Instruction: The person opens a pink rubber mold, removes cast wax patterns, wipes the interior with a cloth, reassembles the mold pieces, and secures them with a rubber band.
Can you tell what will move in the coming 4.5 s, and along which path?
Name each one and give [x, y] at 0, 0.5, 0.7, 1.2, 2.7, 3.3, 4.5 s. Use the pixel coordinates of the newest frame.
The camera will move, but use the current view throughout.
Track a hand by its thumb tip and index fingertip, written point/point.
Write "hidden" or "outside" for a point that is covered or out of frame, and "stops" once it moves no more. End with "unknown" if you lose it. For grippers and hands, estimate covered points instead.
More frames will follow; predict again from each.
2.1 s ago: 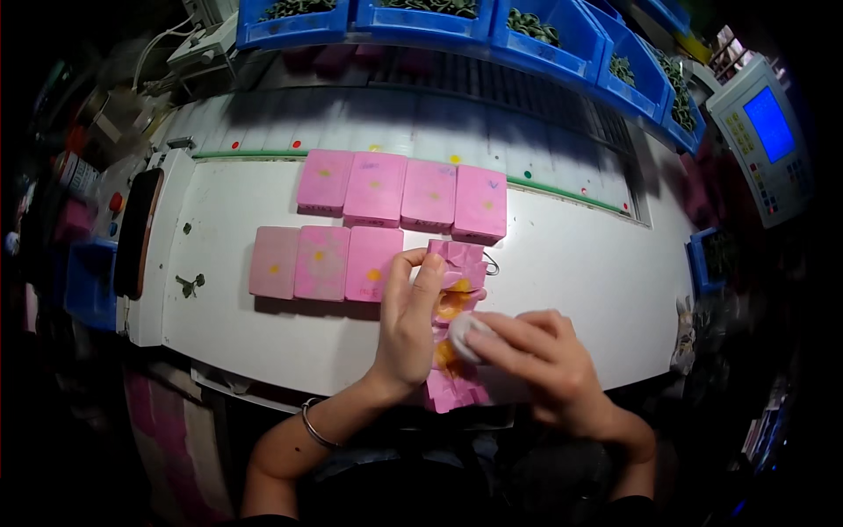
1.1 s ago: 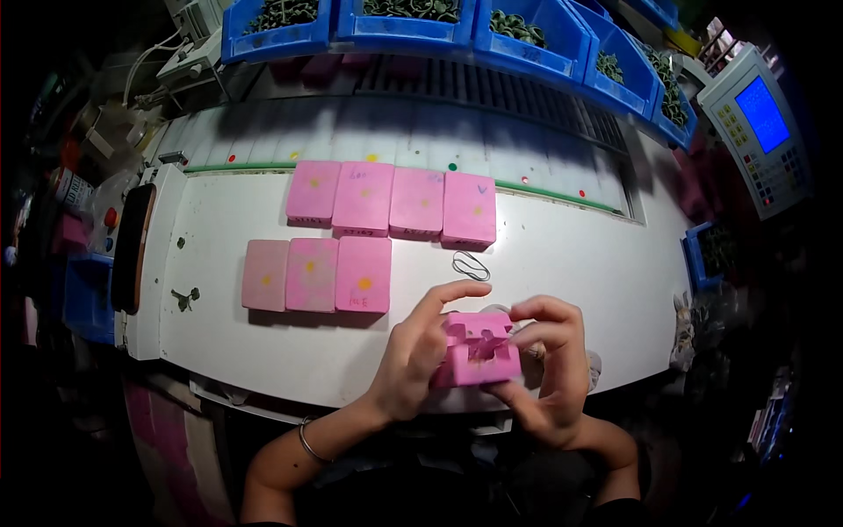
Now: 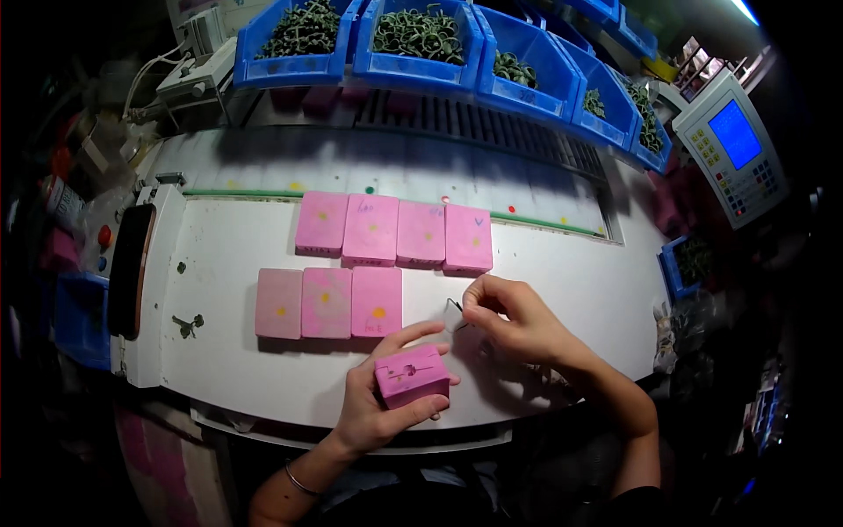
pink rubber mold: [412, 377] [431, 381] [454, 391] [439, 368] [449, 360] [464, 359] [466, 358]
black rubber band: [457, 314] [484, 344] [506, 344] [509, 352] hidden hidden hidden
left hand: [445, 400]/[444, 349] [459, 414]/[459, 348] [474, 418]/[472, 352] [464, 415]/[454, 349] [430, 377]/[429, 359] [444, 378]/[441, 368] [449, 377]/[445, 363]
right hand: [466, 313]/[471, 313] [491, 348]/[491, 347] [526, 339]/[517, 316] [494, 374]/[486, 332] [754, 202]/[754, 192] [755, 198]/[762, 198] [736, 212]/[737, 208]

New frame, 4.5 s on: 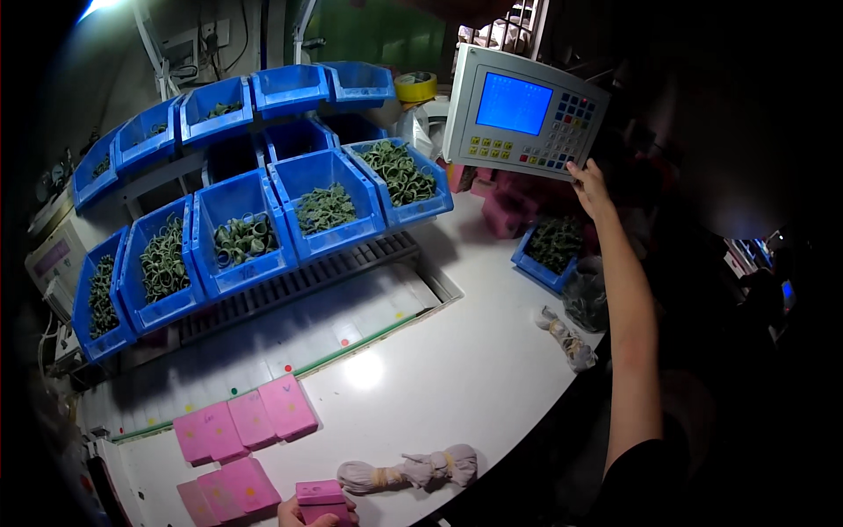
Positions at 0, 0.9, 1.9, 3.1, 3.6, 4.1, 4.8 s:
pink rubber mold: [321, 503] [257, 517] [87, 398] hidden hidden hidden hidden
pink rubber mold with yellow dot: [250, 485] [250, 485] [249, 479] [290, 504] [278, 513] [244, 522] [284, 499]
green wax ring pattern: hidden hidden hidden hidden [313, 522] outside hidden
left hand: [336, 513]/[340, 499] [237, 505]/[275, 493] [167, 420]/[150, 399] [284, 494]/[313, 474] [240, 491]/[292, 470] [190, 506]/[238, 471] [275, 495]/[272, 472]
right hand: [564, 162]/[564, 155] [551, 172]/[555, 169] [286, 495]/[233, 444] [314, 517]/[287, 488] outside outside [357, 521]/[337, 514]

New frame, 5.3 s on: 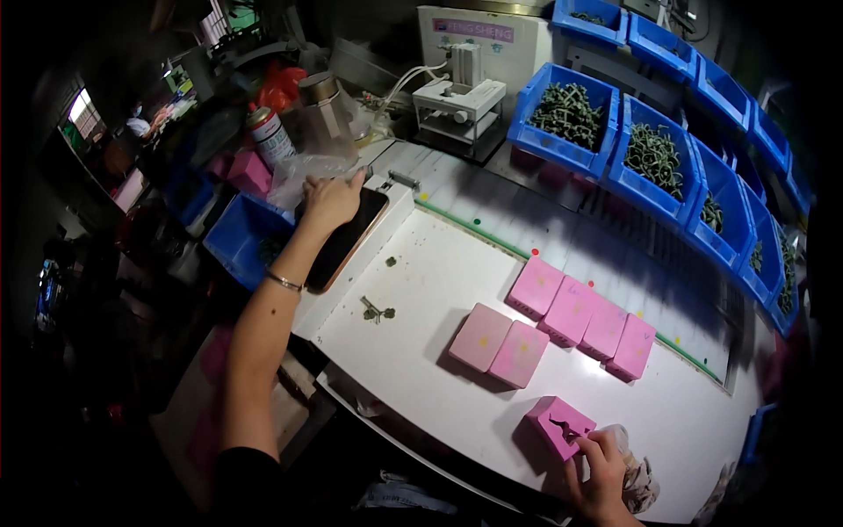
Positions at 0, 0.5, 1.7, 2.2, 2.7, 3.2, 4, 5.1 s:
pink rubber mold with yellow dot: [560, 426] [558, 429] [570, 387] [543, 390] [522, 401] [564, 422] [565, 440] [565, 440]
green wax ring pattern: hidden hidden [563, 421] [538, 420] hidden hidden hidden hidden
left hand: [364, 172]/[332, 182] [322, 179]/[323, 182] [559, 329]/[590, 365] [537, 342]/[565, 361] [534, 399]/[527, 364] [567, 446]/[572, 394] [524, 179]/[528, 169] [446, 163]/[430, 146]
right hand: [572, 460]/[578, 444] [560, 467]/[576, 442] [557, 479]/[557, 453] [689, 409]/[700, 391] unknown

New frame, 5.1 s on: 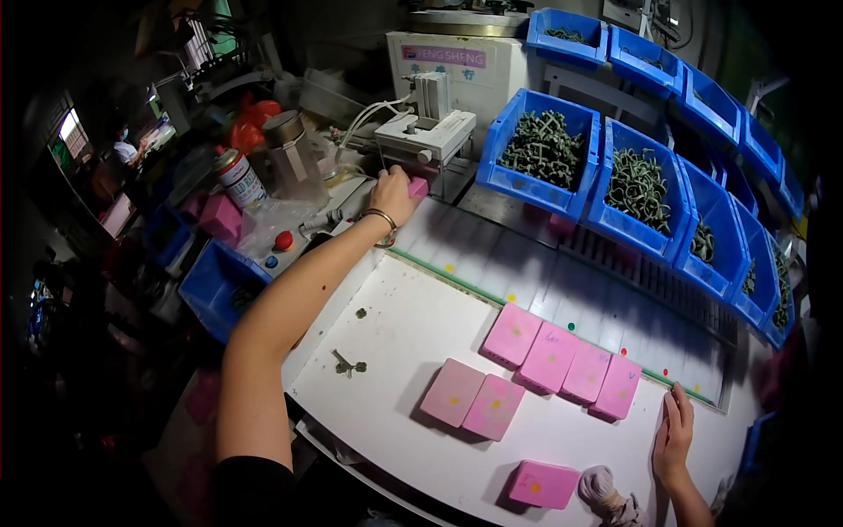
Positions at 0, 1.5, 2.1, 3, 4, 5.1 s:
pink rubber mold with yellow dot: [544, 485] [544, 485] [563, 465] [528, 431] [539, 437] [556, 442]
green wax ring pattern: hidden hidden hidden [537, 455] [533, 466] [566, 468]
left hand: [417, 198]/[400, 181] [427, 199]/[418, 212] [556, 489]/[574, 439] [464, 393]/[540, 393] [502, 389]/[558, 406] [548, 453]/[544, 400]
right hand: [672, 420]/[670, 396] [665, 430]/[664, 412] [589, 497]/[594, 472] [535, 493]/[554, 479] [550, 495]/[555, 486] [577, 485]/[591, 478]

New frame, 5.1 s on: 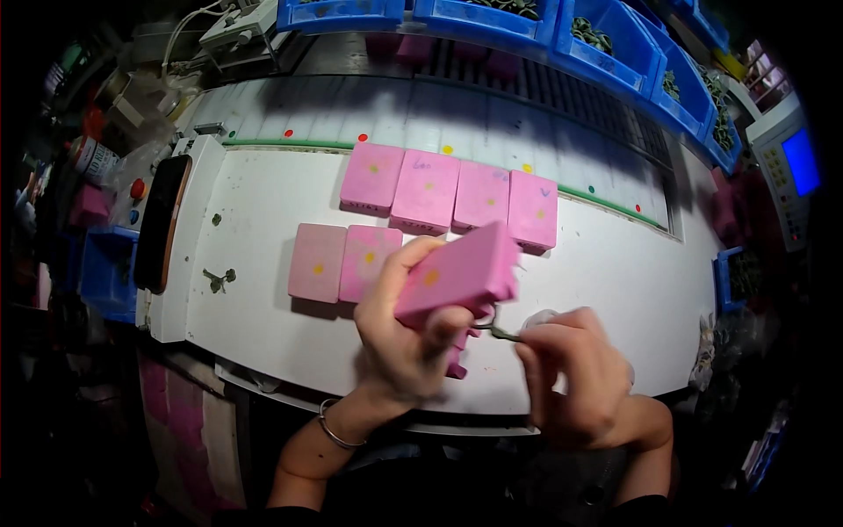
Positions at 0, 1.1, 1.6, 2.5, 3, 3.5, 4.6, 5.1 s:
bundled white cloth: [547, 323] [547, 323] [547, 323] [547, 323] [583, 367] [558, 291] [501, 303] [481, 346]
pink rubber mold with yellow dot: [454, 290] [435, 396] [448, 335] [505, 350] [524, 382] [481, 345] [483, 346] [482, 315]
green wax ring pattern: [490, 324] [476, 389] [470, 312] hidden hidden hidden hidden hidden
left hand: [431, 306]/[431, 242] [485, 376]/[500, 366] [488, 327]/[489, 301] [478, 321]/[505, 221] [539, 354]/[545, 298] [462, 263]/[500, 281] [466, 251]/[495, 252] [468, 243]/[482, 240]
right hand: [516, 345]/[529, 333] [513, 378]/[511, 395] [503, 320]/[496, 334] [529, 207]/[519, 265] [507, 268]/[492, 299] [560, 344]/[562, 285] [527, 353]/[511, 309] [523, 384]/[491, 338]

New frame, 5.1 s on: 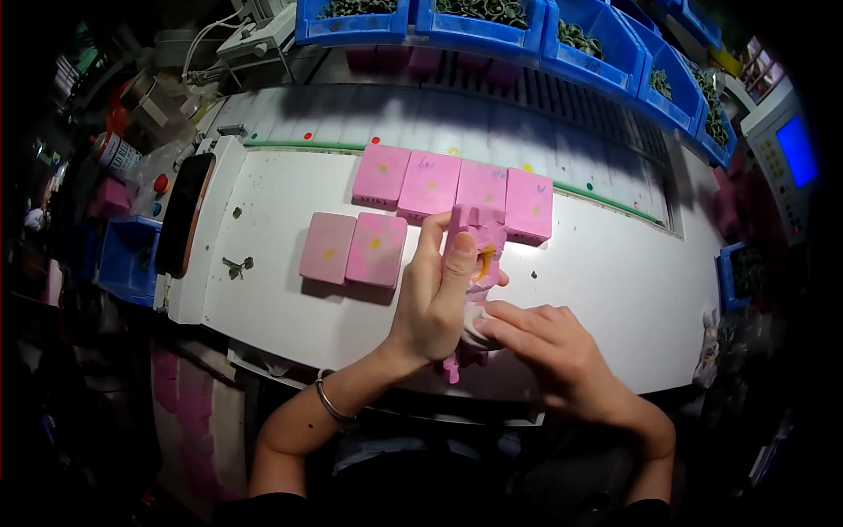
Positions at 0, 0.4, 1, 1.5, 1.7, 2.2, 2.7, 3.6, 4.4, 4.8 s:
bundled white cloth: [479, 328] [482, 329] [556, 324] stops
pink rubber mold with yellow dot: [474, 287] [475, 280] [537, 308] [436, 281] [341, 214] [268, 93] [253, 78] hidden hidden hidden
mottled pale pink rubber mold: [377, 250] [377, 250] [377, 250] [377, 250] [379, 254] [385, 264] [430, 256] [412, 272] [422, 276] [431, 278]
left hand: [465, 228]/[481, 231] [442, 214]/[473, 235] [495, 301]/[511, 267] [484, 312]/[490, 254] [359, 174]/[399, 210] [274, 90]/[256, 92] [454, 264]/[432, 253] [331, 213]/[421, 199] [366, 211]/[442, 218] [395, 216]/[448, 224]
right hand: [522, 370]/[489, 320] [509, 361]/[486, 325] [506, 347]/[537, 267] [468, 326]/[482, 274] [415, 311]/[447, 219] [401, 313]/[402, 235] [414, 317]/[456, 212] [469, 367]/[469, 339] [464, 363]/[465, 336] [476, 361]/[476, 334]

